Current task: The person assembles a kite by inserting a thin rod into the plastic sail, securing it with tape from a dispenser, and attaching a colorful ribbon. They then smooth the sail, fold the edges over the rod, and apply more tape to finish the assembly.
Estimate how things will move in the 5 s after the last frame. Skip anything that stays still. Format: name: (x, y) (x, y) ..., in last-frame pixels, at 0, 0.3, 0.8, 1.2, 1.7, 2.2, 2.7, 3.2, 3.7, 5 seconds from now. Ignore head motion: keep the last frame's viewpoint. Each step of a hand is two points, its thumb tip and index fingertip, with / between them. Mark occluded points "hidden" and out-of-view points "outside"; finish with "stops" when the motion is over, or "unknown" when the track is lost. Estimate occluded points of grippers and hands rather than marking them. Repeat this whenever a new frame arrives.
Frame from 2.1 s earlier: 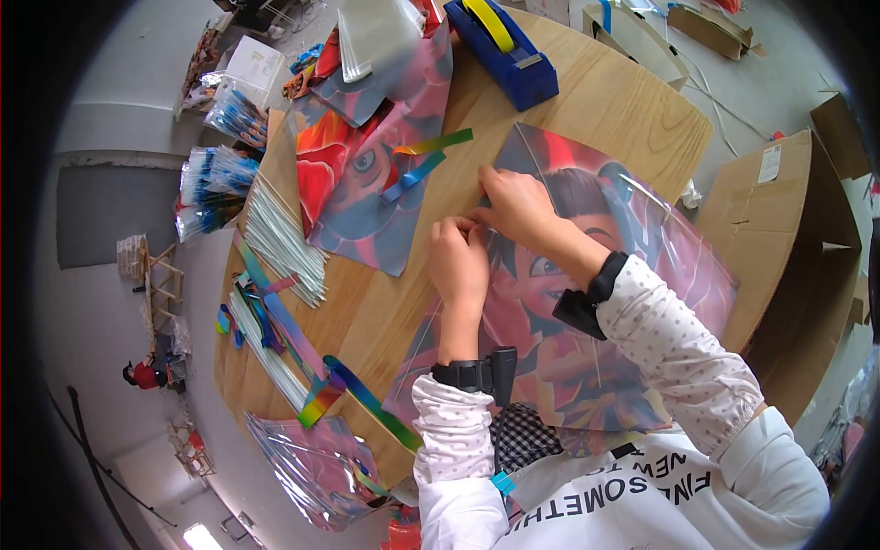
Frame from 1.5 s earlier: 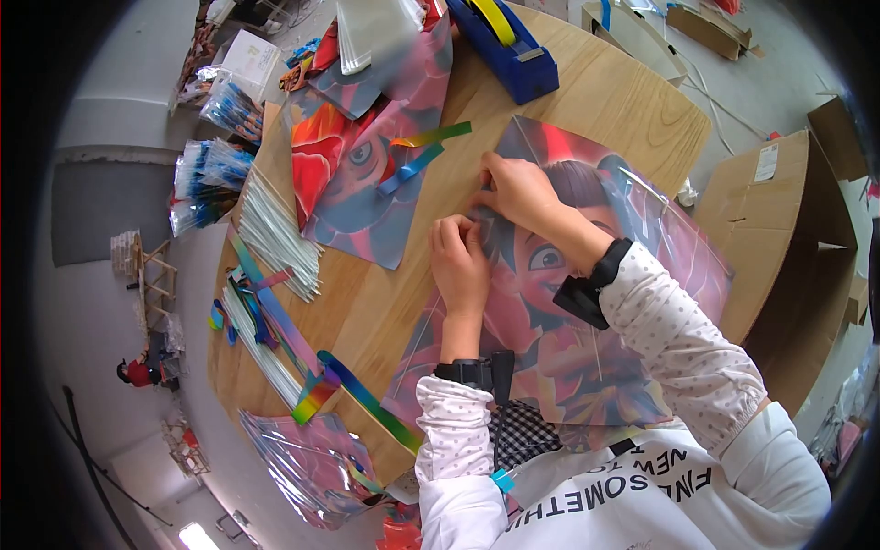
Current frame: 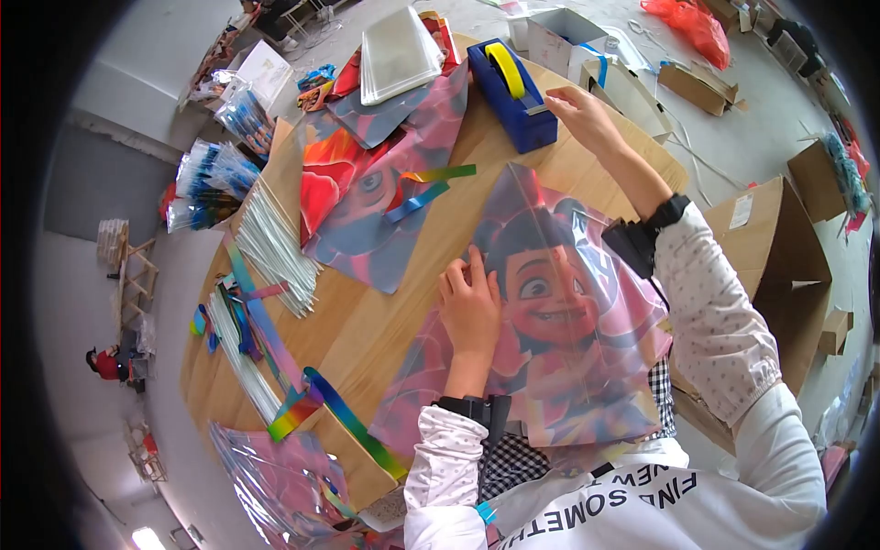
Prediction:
cartoon-printed kite sail with rods: (547, 319) (536, 325) (534, 321) (537, 321) (527, 335) (520, 337) (518, 339) (520, 337) (521, 335) (538, 323)
piece of clear tape: hidden hidden hidden (548, 118) (541, 154) (436, 303) (439, 319) (440, 318) (437, 321) hidden
left hand: (491, 274)/(474, 247) (489, 292)/(479, 274) (488, 291)/(477, 277) (489, 292)/(478, 277) (424, 315)/(406, 298) (423, 354)/(412, 335) (421, 353)/(409, 338) (427, 349)/(415, 333) (432, 346)/(426, 324) (470, 367)/(438, 332)
right hand: (542, 98)/(547, 94) (523, 99)/(528, 105) (524, 87)/(533, 94) (544, 120)/(550, 132) (538, 149)/(542, 155) (442, 330)/(444, 313) (439, 330)/(449, 316) (442, 331)/(451, 314) (442, 333)/(451, 320) (527, 94)/(533, 103)

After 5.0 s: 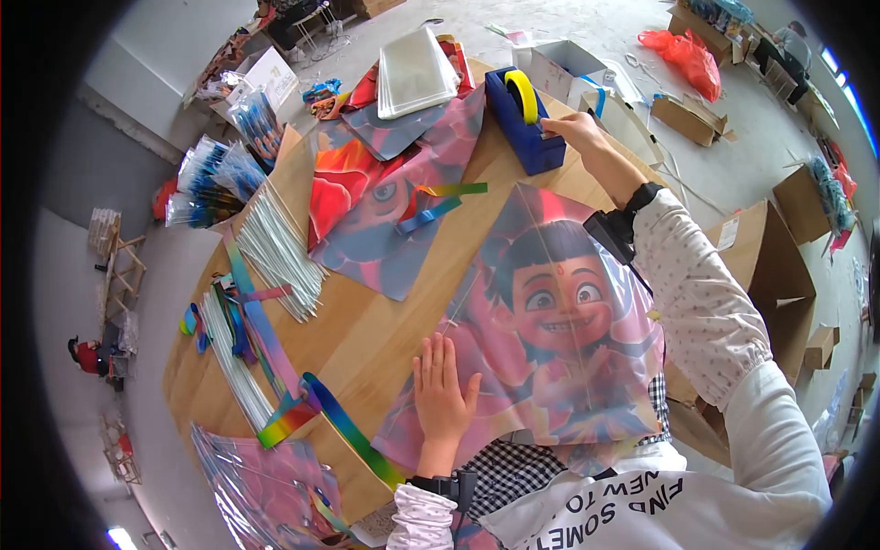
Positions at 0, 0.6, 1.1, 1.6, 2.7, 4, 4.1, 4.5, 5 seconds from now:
piece of clear tape: hidden hidden (557, 138) (545, 159) (469, 301) (468, 300) (469, 300) (467, 302) hidden
right hand: (540, 120)/(544, 129) (537, 109)/(540, 117) (556, 140)/(561, 152) (542, 147)/(538, 158) (467, 315)/(476, 297) (468, 316)/(479, 297) (470, 316)/(478, 298) (468, 316)/(478, 302) (507, 310)/(509, 311)

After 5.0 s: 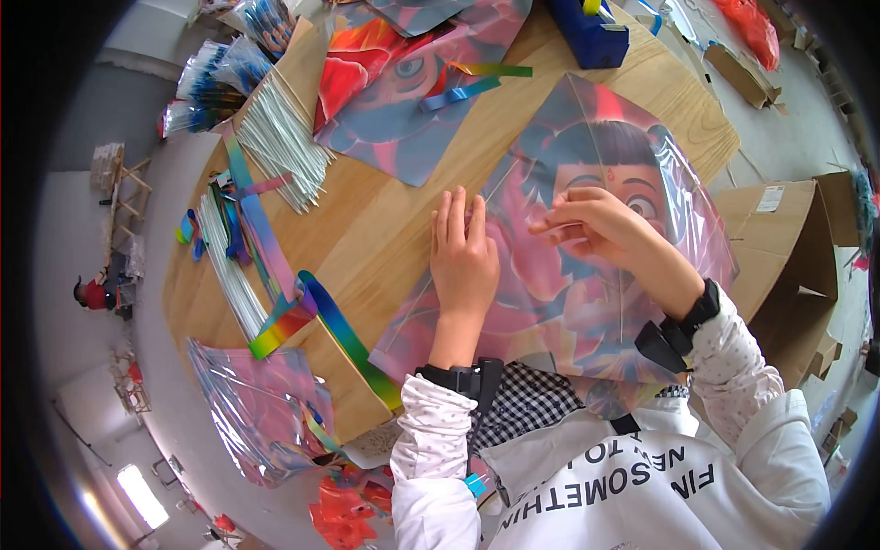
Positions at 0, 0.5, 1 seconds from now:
left hand: (477, 232)/(476, 198) (504, 246)/(498, 201) (520, 247)/(509, 218)
right hand: (549, 209)/(550, 211) (594, 209)/(598, 208) (566, 187)/(569, 179)

